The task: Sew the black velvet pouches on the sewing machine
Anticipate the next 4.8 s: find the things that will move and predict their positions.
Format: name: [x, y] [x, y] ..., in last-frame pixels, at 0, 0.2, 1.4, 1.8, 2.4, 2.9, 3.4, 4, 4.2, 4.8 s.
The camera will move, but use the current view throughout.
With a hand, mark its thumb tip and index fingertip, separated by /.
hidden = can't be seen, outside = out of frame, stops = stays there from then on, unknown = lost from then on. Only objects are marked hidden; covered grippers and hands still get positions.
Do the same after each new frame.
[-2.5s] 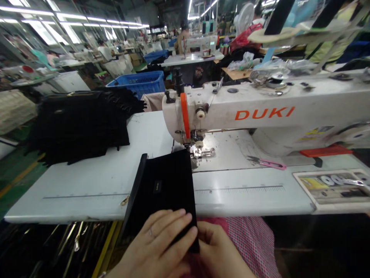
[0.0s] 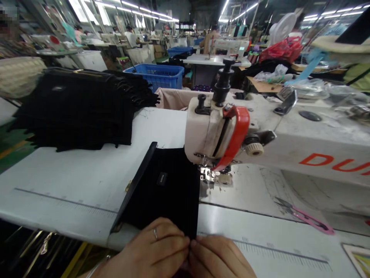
black velvet zip pouch: [165, 188] [166, 177] [175, 142] [176, 140] [150, 170] [150, 194] [153, 196] [154, 215] [156, 212] [155, 209]
left hand: [184, 264]/[193, 259] [183, 240]/[197, 238] [194, 171]/[198, 172] [194, 169]/[198, 169] [166, 192]/[157, 195] [178, 185]/[195, 174] [180, 187]/[196, 176] [187, 193]/[198, 178] [184, 266]/[198, 227] [193, 253]/[202, 232]

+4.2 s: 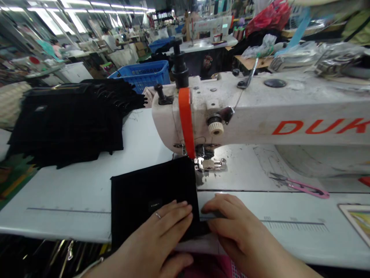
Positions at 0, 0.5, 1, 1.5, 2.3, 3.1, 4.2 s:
black velvet zip pouch: [155, 207] [153, 204] [159, 172] [161, 153] [159, 150] [160, 148] [160, 147]
left hand: [187, 249]/[196, 213] [193, 236]/[200, 217] [190, 203]/[196, 189] [190, 179]/[194, 170] [188, 172]/[193, 174] [189, 165]/[193, 165] [188, 167]/[192, 167]
right hand: [216, 226]/[209, 238] [215, 224]/[195, 216] [210, 194]/[193, 192] [208, 180]/[194, 168] [201, 176]/[193, 176] [203, 169]/[197, 167] [202, 170]/[196, 169]

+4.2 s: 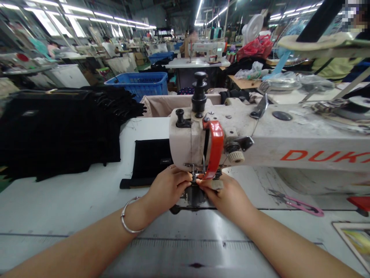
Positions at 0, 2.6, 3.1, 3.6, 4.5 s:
black velvet zip pouch: [51, 127] outside outside hidden hidden
left hand: [189, 182]/[193, 182] [58, 149]/[62, 137] [51, 141]/[52, 135] outside [139, 270]/[150, 247]

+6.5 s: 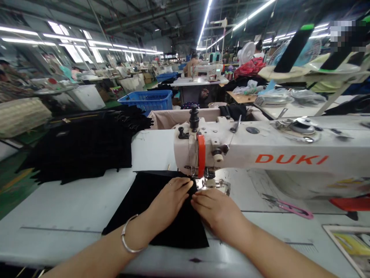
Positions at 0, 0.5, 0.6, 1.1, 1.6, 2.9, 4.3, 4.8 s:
black velvet zip pouch: [159, 210] [159, 209] [159, 209] [160, 204] [161, 206] [163, 205] [158, 198] [158, 197]
left hand: [188, 192]/[196, 185] [187, 195]/[197, 186] [186, 195]/[197, 186] [187, 193]/[196, 186] [187, 249]/[197, 203] [185, 245]/[202, 235] [164, 215]/[163, 219] [167, 220]/[173, 222]
right hand: [198, 210]/[189, 205] [197, 211]/[187, 205] [196, 211]/[187, 205] [196, 210]/[187, 204] [223, 214]/[200, 203] [206, 257]/[200, 264] [205, 208]/[198, 200] [190, 204]/[185, 199]

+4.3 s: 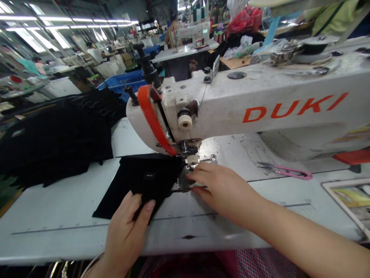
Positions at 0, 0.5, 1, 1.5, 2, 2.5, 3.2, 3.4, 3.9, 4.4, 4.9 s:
black velvet zip pouch: [142, 185] [139, 185] [146, 189] [148, 189] [148, 189] [147, 189] [147, 189] [146, 189] [148, 191] [149, 189] [145, 190]
left hand: [150, 201]/[151, 205] [153, 206]/[160, 206] [157, 210]/[167, 201] [168, 212]/[182, 199] [179, 219]/[187, 198] [176, 214]/[184, 195] [167, 210]/[180, 195] [164, 206]/[173, 192] [170, 229]/[190, 218] [179, 235]/[192, 229] [181, 233]/[193, 231]
right hand: [195, 187]/[187, 181] [177, 187]/[170, 182] [184, 224]/[187, 226] [189, 232]/[187, 236] [194, 228]/[194, 234] [194, 228]/[185, 217] [198, 230]/[189, 222] [199, 234]/[189, 230] [199, 237]/[192, 240] [200, 242]/[193, 244] [198, 235]/[188, 231]

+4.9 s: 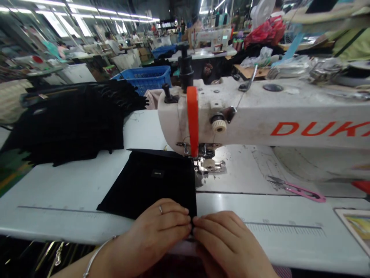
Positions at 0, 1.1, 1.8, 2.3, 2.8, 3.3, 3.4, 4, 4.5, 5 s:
black velvet zip pouch: [153, 185] [156, 158] [159, 141] [159, 140] [159, 211] [158, 209] [159, 207] [153, 211] [149, 214] [152, 230]
left hand: [185, 234]/[197, 234] [186, 193]/[192, 192] [189, 163]/[192, 163] [182, 162]/[192, 161] [181, 177]/[191, 176] [179, 181]/[193, 175] [181, 177]/[193, 171] [151, 267]/[173, 244] [105, 237]/[108, 243] outside
right hand: [203, 240]/[192, 234] [198, 205]/[188, 197] [199, 189]/[192, 177] [199, 186]/[191, 179] [199, 185]/[190, 180] [197, 192]/[192, 194] [198, 190]/[191, 189] [201, 275]/outside [182, 200]/[192, 178] outside

